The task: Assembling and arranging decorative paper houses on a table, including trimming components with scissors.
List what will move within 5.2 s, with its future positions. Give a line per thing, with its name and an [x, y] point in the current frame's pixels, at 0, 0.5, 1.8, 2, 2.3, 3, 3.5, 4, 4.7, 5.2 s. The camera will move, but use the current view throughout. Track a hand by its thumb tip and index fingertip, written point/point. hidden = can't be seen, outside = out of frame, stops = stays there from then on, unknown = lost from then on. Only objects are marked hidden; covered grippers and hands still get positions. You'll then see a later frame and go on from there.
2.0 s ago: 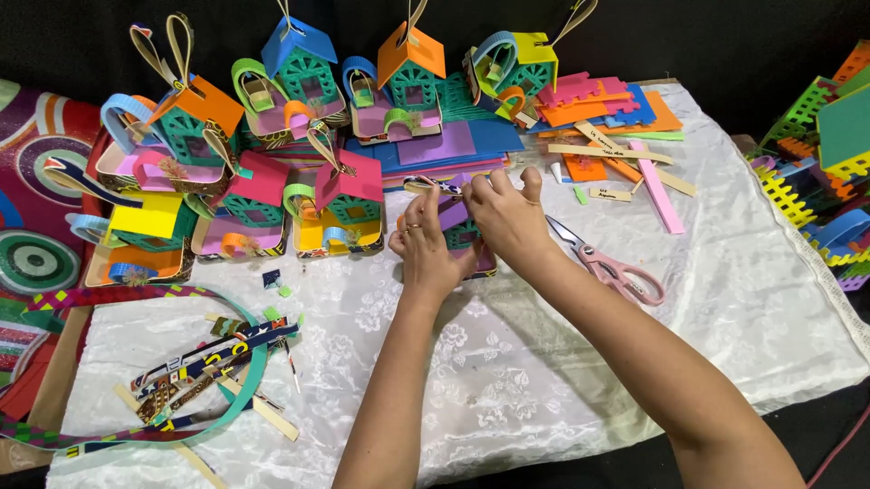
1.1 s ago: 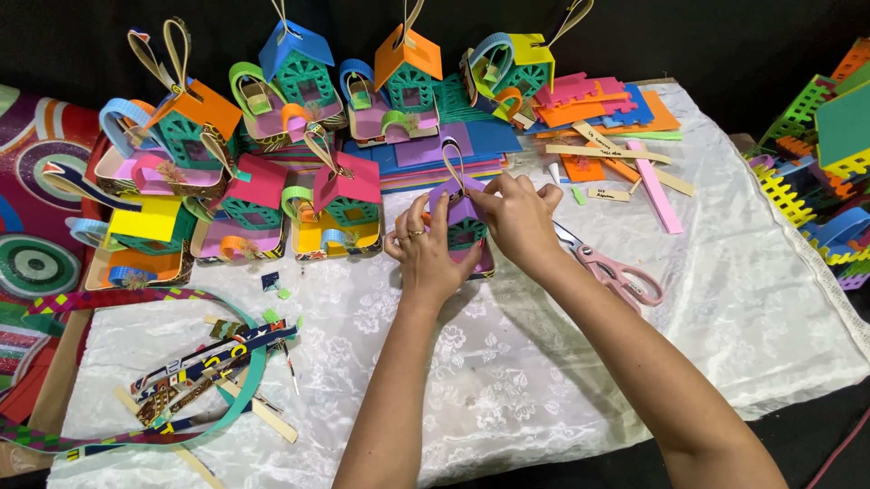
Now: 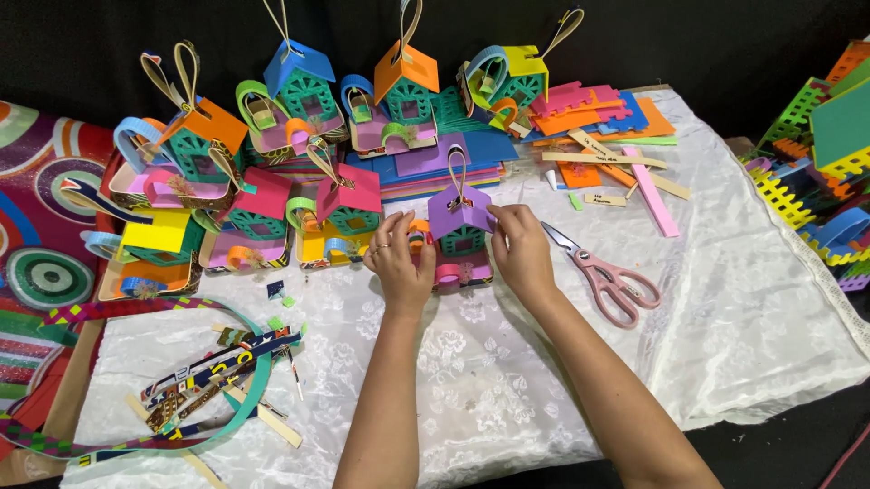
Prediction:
purple-roofed paper house: [457, 236] [457, 237] [434, 212] stops
left hand: [428, 244]/[413, 215] [421, 242]/[407, 213] [408, 252]/[391, 237] [417, 256]/[398, 241] [419, 262]/[406, 248] [407, 263]/[406, 246] [412, 263]/[408, 242] [436, 249]/[420, 227] [431, 146]/[434, 118] [410, 244]/[402, 220]
right hand: [499, 227]/[489, 210] [492, 231]/[496, 230] [464, 260]/[461, 238] [470, 256]/[463, 241] [465, 250]/[464, 241] [466, 256]/[459, 242] stops

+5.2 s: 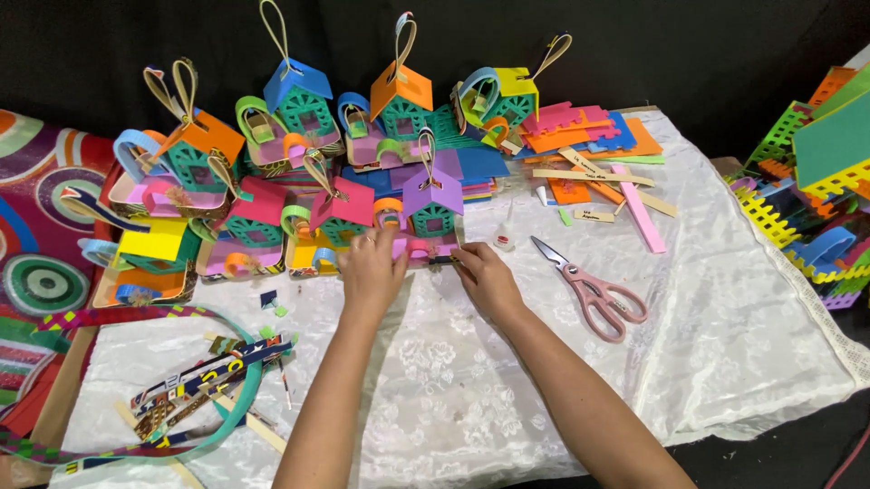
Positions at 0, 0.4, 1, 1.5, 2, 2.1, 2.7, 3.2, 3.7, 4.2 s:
left hand: [403, 256]/[395, 232] [413, 270]/[414, 238] [408, 270]/[402, 236] [409, 273]/[401, 239] [410, 273]/[410, 236] [409, 270]/[400, 234] [368, 274]/[363, 273] [398, 276]/[400, 266] [402, 274]/[403, 253] [406, 274]/[401, 252]
right hand: [460, 269]/[452, 253] [460, 268]/[451, 253] [461, 266]/[455, 251] [463, 315]/[470, 308] [455, 308]/[463, 300] [453, 287]/[450, 268] [453, 280]/[446, 271] [465, 262]/[466, 262] [458, 269]/[459, 250] [464, 263]/[456, 253]

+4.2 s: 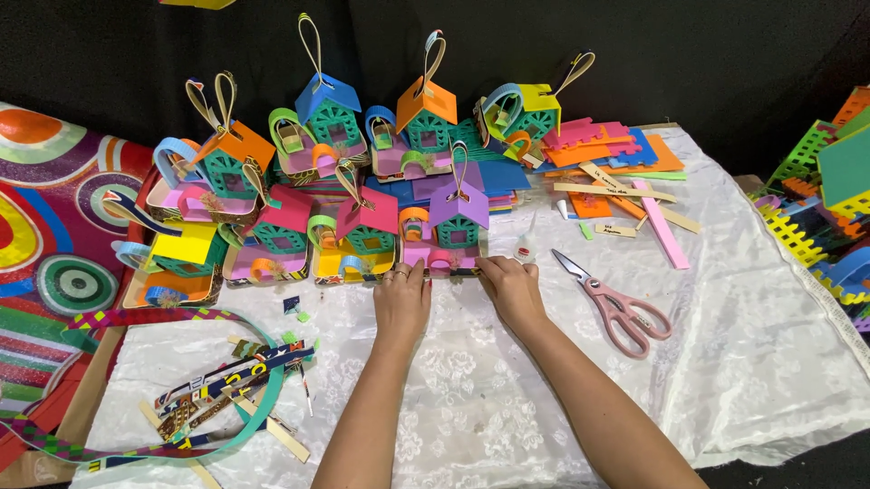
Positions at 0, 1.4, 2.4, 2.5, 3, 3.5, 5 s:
left hand: [426, 284]/[422, 262] [405, 253]/[414, 244] [406, 251]/[413, 236] [410, 247]/[415, 232] [318, 261]/[320, 249] [320, 255]/[324, 241] [318, 235]/[315, 234]

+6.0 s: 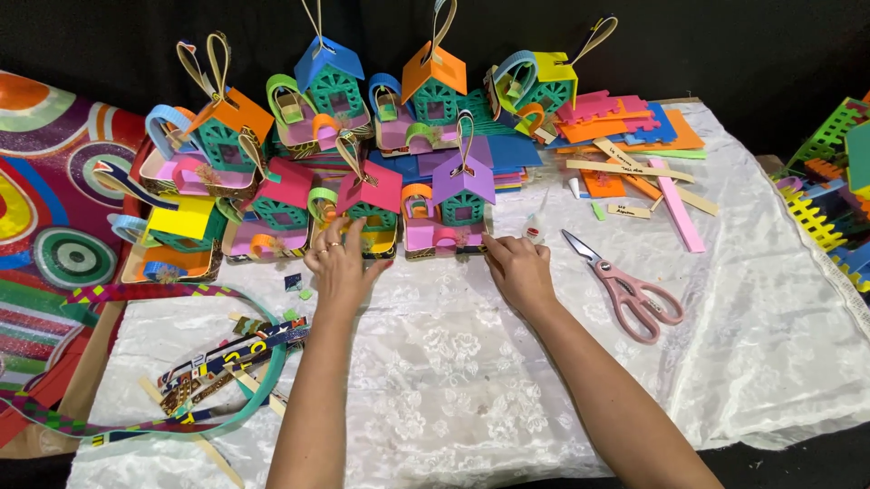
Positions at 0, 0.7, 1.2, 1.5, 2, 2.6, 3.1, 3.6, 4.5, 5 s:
yellow-roofed paper house: [536, 94] [536, 94] [536, 94] [536, 94] [536, 94] [536, 94] [536, 94] [536, 97] [587, 111] [589, 113]
left hand: [383, 264]/[363, 222] [414, 263]/[417, 252] [434, 270]/[431, 251] [437, 269]/[434, 251] [434, 267]/[433, 251] [435, 268]/[433, 253] [436, 270]/[434, 255] [435, 271]/[435, 262] stops
right hand: [489, 258]/[482, 241] [487, 259]/[480, 241] [487, 259]/[479, 241] [489, 260]/[480, 242] [489, 259]/[480, 242] [490, 258]/[481, 242] [570, 156]/[575, 141] [548, 156]/[553, 135] [587, 141]/[593, 137] [524, 143]/[512, 137]

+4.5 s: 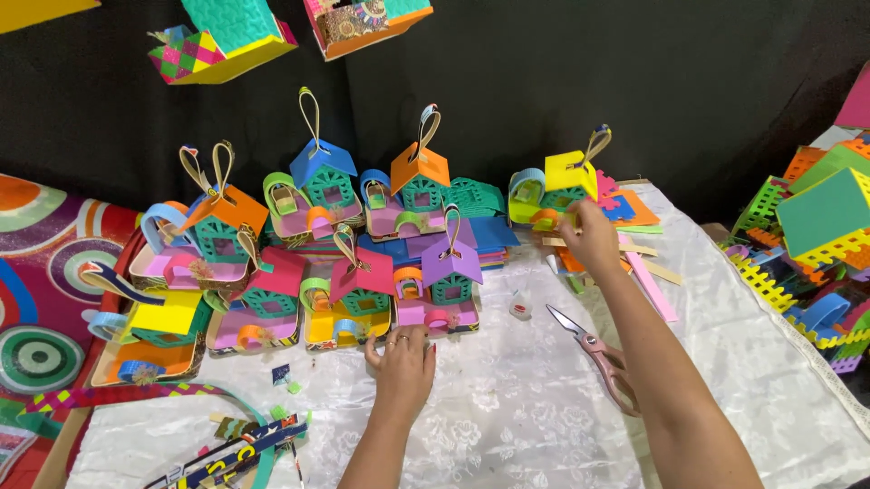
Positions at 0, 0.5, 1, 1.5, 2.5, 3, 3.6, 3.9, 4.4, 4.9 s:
orange-roofed paper house: [415, 192] [415, 192] [415, 192] [415, 192] [415, 192] [415, 192] [415, 192] [418, 198] [446, 164] [430, 273]
small glue bottle: [521, 307] [521, 307] [522, 302] [571, 272] [600, 276] [585, 283] stops
left hand: [430, 349]/[429, 336] [429, 351]/[429, 339] [431, 349]/[429, 336] [431, 349]/[430, 336] [431, 348]/[429, 334] [432, 348]/[430, 337] [431, 349]/[429, 336] [431, 349]/[430, 336] [422, 343]/[424, 331] [336, 348]/[366, 315]
right hand: [561, 220]/[565, 216] [504, 222]/[492, 217] [518, 317]/[513, 294] [554, 278]/[577, 279] [573, 285]/[609, 270] [498, 222]/[493, 213] [481, 210]/[481, 205] [451, 229]/[448, 215] [484, 199]/[483, 199] [498, 297]/[498, 302]

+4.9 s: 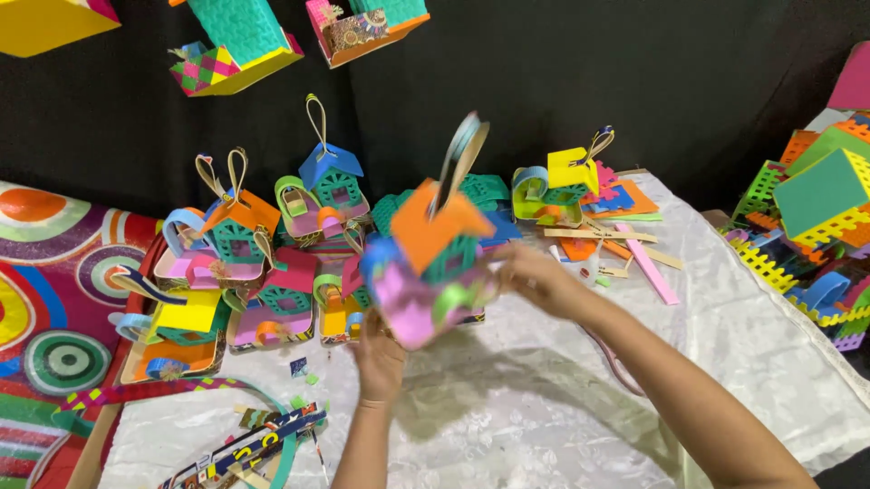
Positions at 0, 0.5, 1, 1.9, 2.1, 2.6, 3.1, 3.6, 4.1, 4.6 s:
orange-roofed paper house: [432, 261] [482, 346] [484, 322] [482, 371] stops
stack of teal cutout panels: [476, 192] [476, 192] [476, 192] [400, 162] [396, 167] [399, 172] [397, 166] [401, 171] [387, 170] [398, 181]
left hand: [347, 339]/[374, 308] [395, 341]/[410, 315] [433, 338]/[424, 311] [418, 369]/[433, 334] stops
right hand: [499, 284]/[498, 288] [500, 212]/[499, 211] [470, 236]/[465, 232] [442, 203]/[439, 182] [437, 211]/[439, 190] [455, 188]/[451, 182] [445, 207]/[453, 209] [457, 214]/[451, 208] [456, 203]/[453, 193] [468, 205]/[455, 198]

